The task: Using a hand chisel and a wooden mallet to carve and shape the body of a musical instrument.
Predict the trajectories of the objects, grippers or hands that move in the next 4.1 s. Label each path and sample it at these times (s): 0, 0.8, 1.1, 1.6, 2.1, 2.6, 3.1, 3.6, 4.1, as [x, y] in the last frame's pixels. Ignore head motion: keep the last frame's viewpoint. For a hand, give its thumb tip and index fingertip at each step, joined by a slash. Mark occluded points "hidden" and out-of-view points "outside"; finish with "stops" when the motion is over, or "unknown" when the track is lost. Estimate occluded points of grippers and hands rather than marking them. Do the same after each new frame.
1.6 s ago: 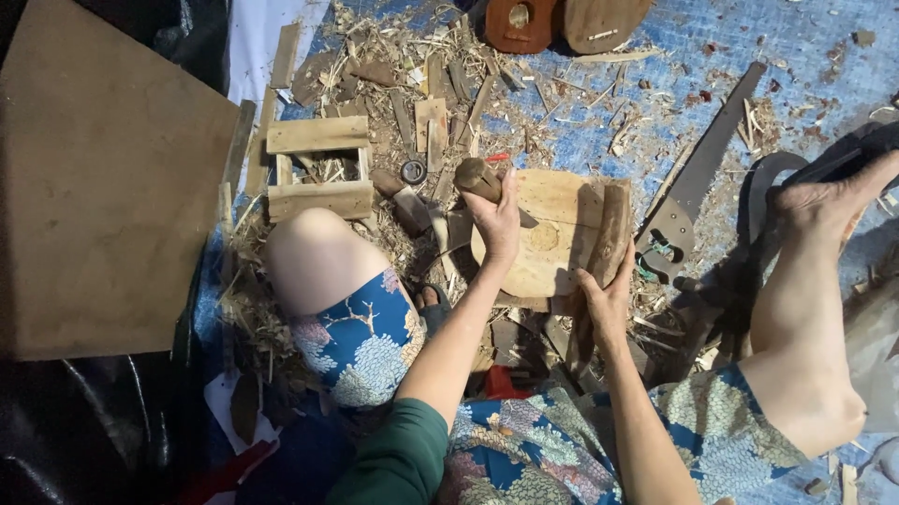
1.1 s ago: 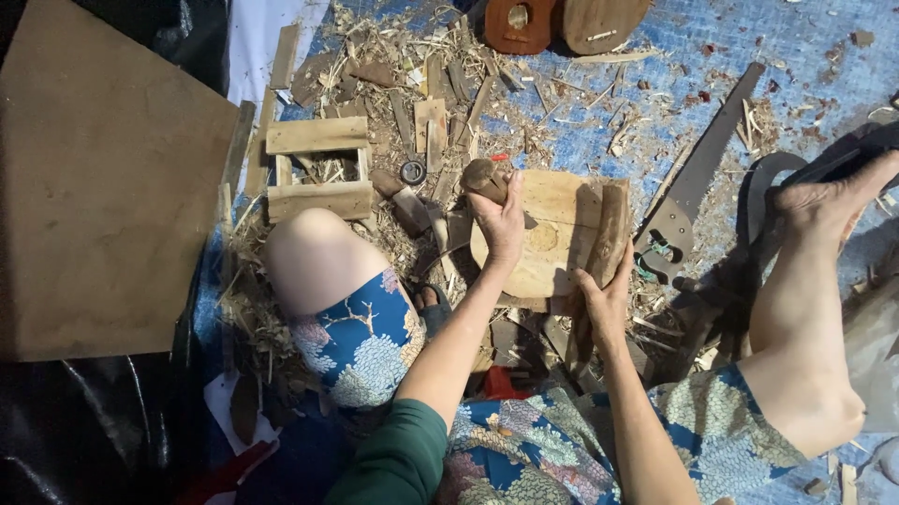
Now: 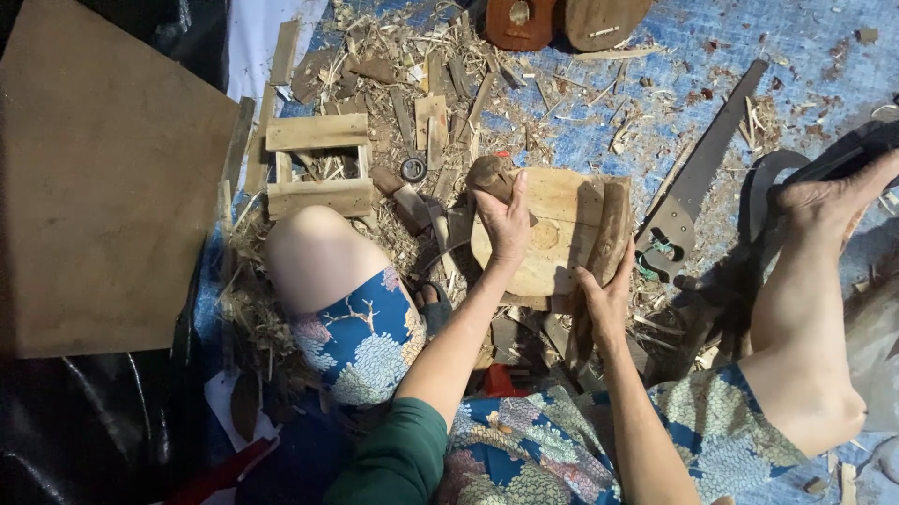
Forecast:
wooden-handled chisel: [500, 191] [500, 193] [502, 192] [512, 196] [516, 199] [535, 204] [533, 206] [533, 214] [541, 207]
wooden club mallet: [601, 268] [601, 270] [601, 269] [602, 272] [600, 271] [598, 196] [575, 150] [569, 219] [588, 160]
left hand: [529, 175]/[498, 167] [529, 176]/[495, 167] [533, 179]/[501, 172] [542, 186]/[509, 175] [553, 190]/[522, 179] [563, 190]/[551, 184] [556, 203]/[550, 189] [556, 201]/[555, 190] [560, 213]/[555, 190]
right hand: [571, 271]/[630, 238] [571, 269]/[630, 238] [569, 270]/[629, 238] [571, 269]/[631, 237] [569, 269]/[630, 237] [591, 242]/[630, 171] [592, 222]/[602, 128] [586, 246]/[565, 194] [596, 218]/[614, 133]

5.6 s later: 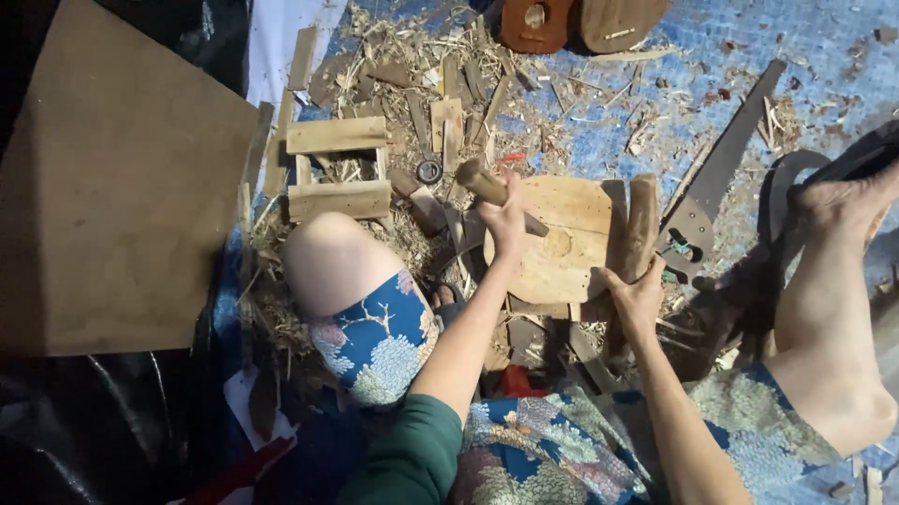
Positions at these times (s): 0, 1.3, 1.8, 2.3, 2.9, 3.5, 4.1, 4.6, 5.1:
wooden-handled chisel: [501, 199] [508, 202] [518, 203] [522, 205] [529, 202] [539, 191] [547, 196] [558, 204] [557, 204]
wooden club mallet: [634, 260] [625, 257] [625, 258] [626, 259] [626, 258] [639, 128] [603, 127] [604, 201] [662, 136]
left hand: [519, 175]/[509, 181] [530, 173]/[521, 188] [552, 180]/[539, 198] [554, 185]/[542, 202] [567, 185]/[551, 187] [558, 193]/[552, 181] [575, 204]/[570, 180] [578, 204]/[570, 200] [573, 214]/[571, 197]
right hand: [597, 267]/[643, 252] [590, 270]/[632, 253] [591, 269]/[634, 252] [590, 268]/[633, 251] [587, 271]/[631, 255] [629, 194]/[656, 137] [612, 205]/[639, 142] [636, 228]/[642, 195] [629, 221]/[657, 201]

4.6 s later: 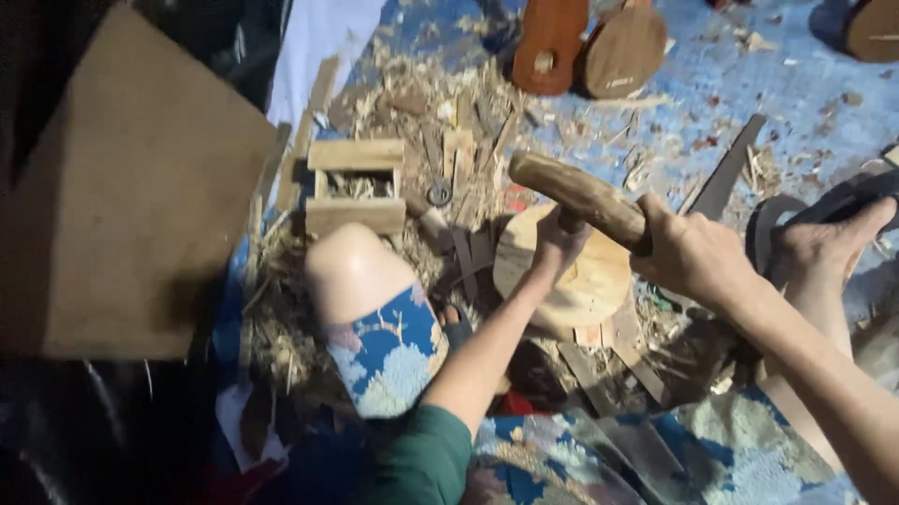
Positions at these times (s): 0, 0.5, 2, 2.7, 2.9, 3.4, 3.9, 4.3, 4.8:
wooden-handled chisel: [569, 224] [569, 224] [488, 244] [500, 265] [501, 257] [624, 307] [621, 297] [620, 292] [618, 286]
wooden club mallet: [618, 220] [675, 163] [634, 277] [651, 280] [649, 279] [650, 271] stops
round pale wooden instrument body: [563, 267] [563, 267] [563, 267] [575, 252] stops
left hand: [588, 225]/[580, 221] [583, 234]/[582, 218] [461, 220]/[466, 233] [507, 223]/[495, 233] [509, 216]/[499, 220] [663, 323]/[664, 315] [652, 307]/[642, 305] [651, 312]/[644, 297] [653, 283]/[638, 288]
right hand: [648, 247]/[655, 217] [642, 240]/[669, 222] [597, 291]/[629, 288] [613, 286]/[643, 287] [613, 288]/[640, 289] [616, 295]/[644, 294] [632, 312]/[659, 311] [667, 348]/[693, 346] [620, 303]/[644, 300]

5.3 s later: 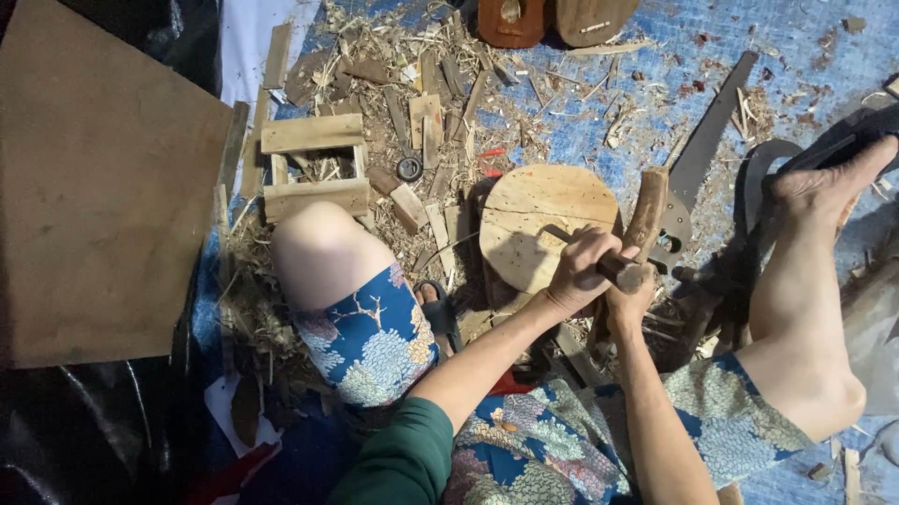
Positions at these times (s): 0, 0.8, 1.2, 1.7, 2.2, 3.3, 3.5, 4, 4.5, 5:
wooden-handled chisel: [600, 260] [585, 211] [582, 220] [581, 228] [577, 217] [591, 267] [540, 217] [528, 204] [607, 286] [601, 275]
wooden club mallet: [641, 238] [787, 182] [735, 185] [643, 232] [718, 191] [636, 260] [624, 275] [626, 274] [629, 257] [630, 249]
left hand: [637, 253]/[617, 256] [612, 209]/[606, 202] [600, 220]/[597, 199] [585, 220]/[585, 221] [589, 222]/[585, 199] [618, 269]/[614, 270] [567, 203]/[558, 209] [562, 188]/[543, 174] [637, 297]/[643, 287] [628, 290]/[628, 277]
right hand: [610, 270]/[633, 265] [683, 253]/[743, 224] [673, 255]/[728, 226] [660, 282]/[689, 238] [654, 271]/[703, 240] [587, 295]/[607, 288] [582, 296]/[605, 289] [579, 293]/[602, 290] [587, 294]/[605, 289] [593, 295]/[608, 292]

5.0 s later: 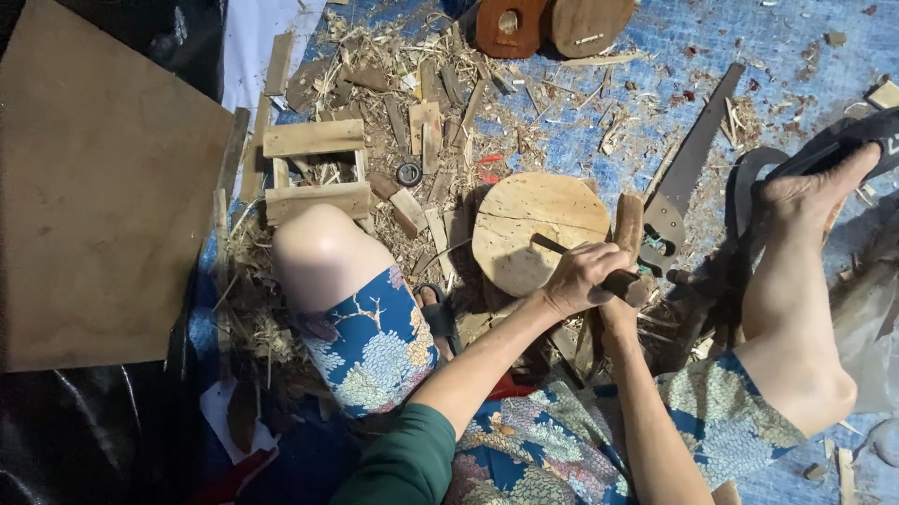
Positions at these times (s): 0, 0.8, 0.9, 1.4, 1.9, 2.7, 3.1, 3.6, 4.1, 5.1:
wooden-handled chisel: [597, 269] [593, 262] [594, 259] [570, 218] [569, 219] [572, 220] [573, 230] [565, 217] [608, 278] [475, 215]
wooden club mallet: [625, 245] [622, 242] [622, 242] [649, 213] [758, 169] [640, 219] [632, 236] [661, 212] [630, 245] [622, 265]
left hand: [624, 284]/[623, 270] [621, 271]/[616, 262] [617, 264]/[614, 257] [592, 211]/[586, 207] [588, 217]/[586, 199] [584, 231]/[587, 205] [591, 232]/[585, 218] [581, 211]/[567, 229] [627, 285]/[625, 269] [477, 182]/[468, 187]
right hand: [589, 291]/[604, 289] [580, 281]/[591, 282] [577, 281]/[591, 281] [615, 268]/[665, 228] [673, 258]/[709, 220] [658, 259]/[675, 272] [655, 292]/[674, 256] [609, 268]/[639, 251] [584, 285]/[604, 281] [591, 283]/[608, 281]

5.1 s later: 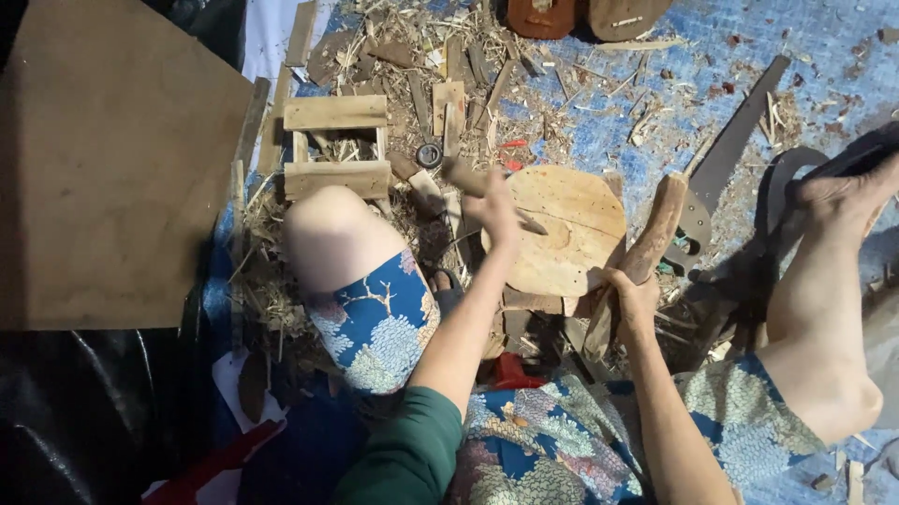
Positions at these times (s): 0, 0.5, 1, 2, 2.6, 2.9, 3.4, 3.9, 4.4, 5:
wooden-handled chisel: [493, 198] [508, 183] [482, 225] [539, 207] [533, 215] [543, 176] [595, 155] [601, 168] [595, 170] [585, 170]
wooden club mallet: [641, 257] [642, 258] [667, 254] [687, 277] [681, 277] [679, 282] [668, 288] stops
round pale wooden instrument body: [555, 230] [555, 230] [555, 230] [620, 206] [622, 214] stops
left hand: [498, 163]/[487, 168] [527, 162]/[492, 155] [477, 183]/[455, 190] [540, 152]/[538, 169] [533, 168]/[527, 174] [548, 136]/[541, 142] [631, 126]/[612, 138] [638, 148]/[623, 159] [626, 153]/[614, 165] [612, 153]/[604, 161]
right hand: [607, 273]/[624, 272] [606, 272]/[625, 267] [622, 267]/[645, 264] [659, 274]/[678, 269] [655, 270]/[673, 267] [655, 274]/[673, 274] [645, 275]/[661, 280] [639, 273]/[652, 282] stops

